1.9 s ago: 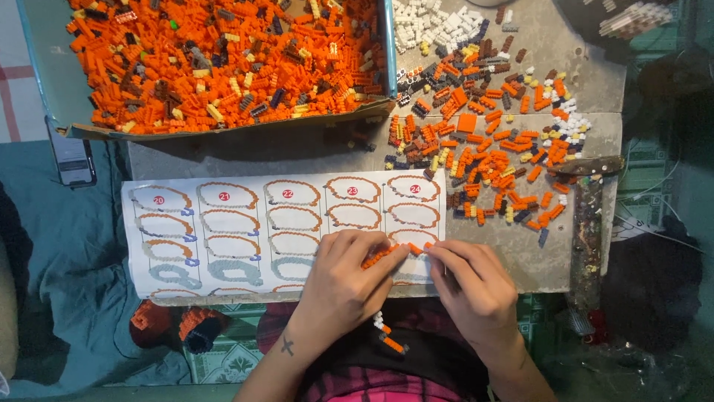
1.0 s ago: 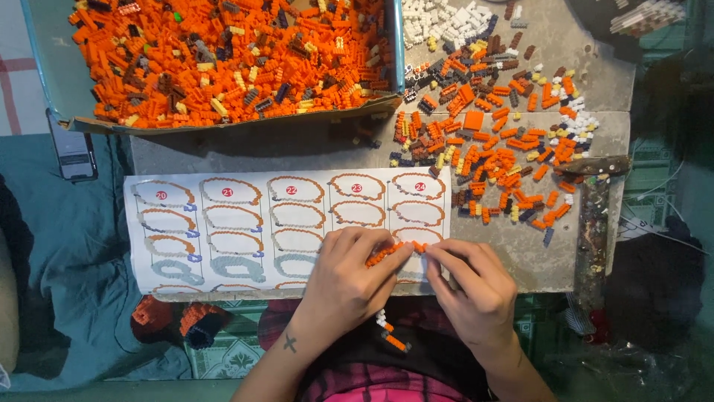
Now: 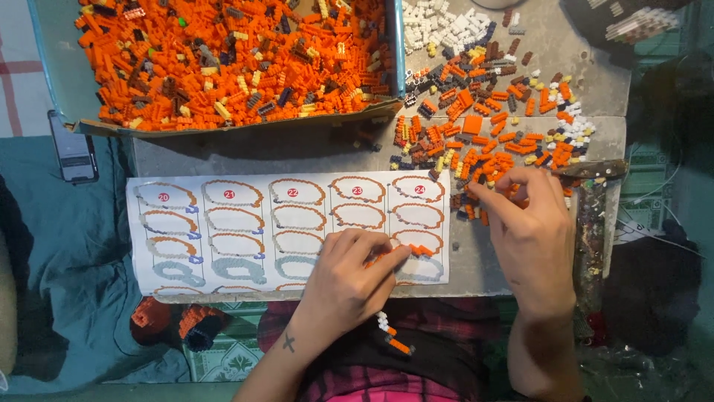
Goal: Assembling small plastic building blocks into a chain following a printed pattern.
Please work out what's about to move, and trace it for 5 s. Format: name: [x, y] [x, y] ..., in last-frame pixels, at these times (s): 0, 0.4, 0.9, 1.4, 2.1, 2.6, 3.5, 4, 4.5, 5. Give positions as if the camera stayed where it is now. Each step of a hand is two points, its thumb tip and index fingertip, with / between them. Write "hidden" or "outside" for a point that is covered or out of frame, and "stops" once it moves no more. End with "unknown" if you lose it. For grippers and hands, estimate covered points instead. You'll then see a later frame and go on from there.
curved chain of mostly orange blocks: [382, 258] [384, 257] [381, 258] [381, 257] [380, 257] [380, 257] [381, 256] [382, 257] [376, 264] [361, 265]
small orange block: hidden [473, 191] [466, 228] [446, 254] [466, 241] [432, 252] [432, 249] [433, 249] hidden hidden
left hand: [390, 264]/[405, 252] [391, 262]/[405, 252] [392, 261]/[404, 252] [393, 261]/[402, 246] [394, 260]/[402, 248] [393, 259]/[402, 247] [394, 261]/[402, 246] [394, 261]/[401, 241] [390, 262]/[393, 244] [372, 261]/[371, 240]
right hand: [485, 192]/[476, 185] [484, 191]/[484, 182] [468, 242]/[472, 228] [447, 267]/[448, 254] [463, 254]/[468, 246] [439, 261]/[442, 253] [436, 259]/[437, 251] [433, 262]/[438, 251] [406, 335]/[405, 314] [404, 344]/[401, 333]

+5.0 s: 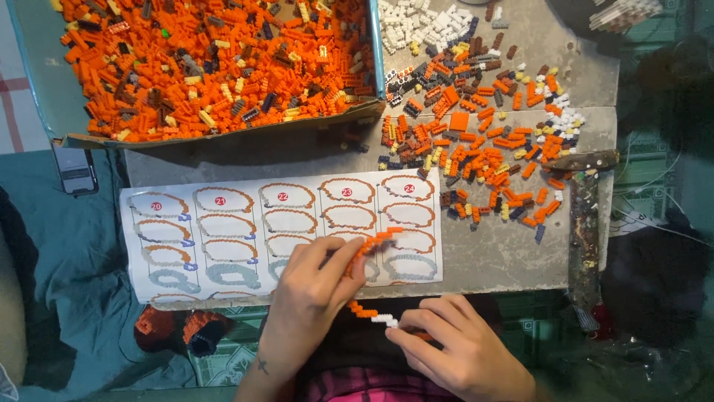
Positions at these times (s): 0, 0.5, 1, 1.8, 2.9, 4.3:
curved chain of mostly orange blocks: [351, 266] [292, 220] [285, 221] stops
small orange block: hidden hidden hidden [463, 153] [404, 256] [406, 257]
small orange block: hidden hidden hidden [491, 146] hidden [418, 256]
left hand: [363, 262]/[360, 241] [301, 220]/[295, 198] [416, 207]/[428, 194] [439, 160]/[443, 179] [398, 257]/[396, 249] [402, 261]/[402, 254]
right hand: [398, 344]/[394, 333] [406, 285]/[407, 267] [479, 161]/[479, 142] [488, 149]/[493, 137] [460, 274]/[459, 258] [424, 270]/[421, 259]

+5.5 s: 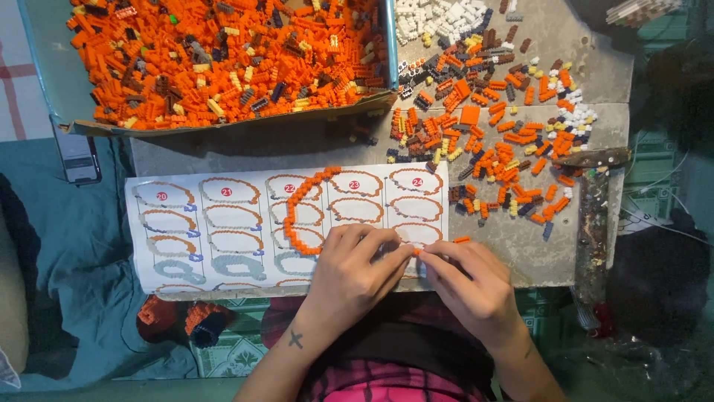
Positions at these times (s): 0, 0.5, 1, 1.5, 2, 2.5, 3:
narrow orange block: [461, 239] [462, 241] [463, 244] [464, 246] [440, 255] [430, 255] [428, 254]
left hand: [410, 255]/[409, 247] [410, 255]/[410, 247] [409, 253]/[409, 247] [417, 261]/[419, 257] stops
right hand: [427, 260]/[424, 253] [441, 265]/[438, 251] [460, 255]/[463, 234] [466, 255]/[468, 241] [444, 264]/[446, 255] [439, 266]/[439, 257] [436, 267]/[435, 256]

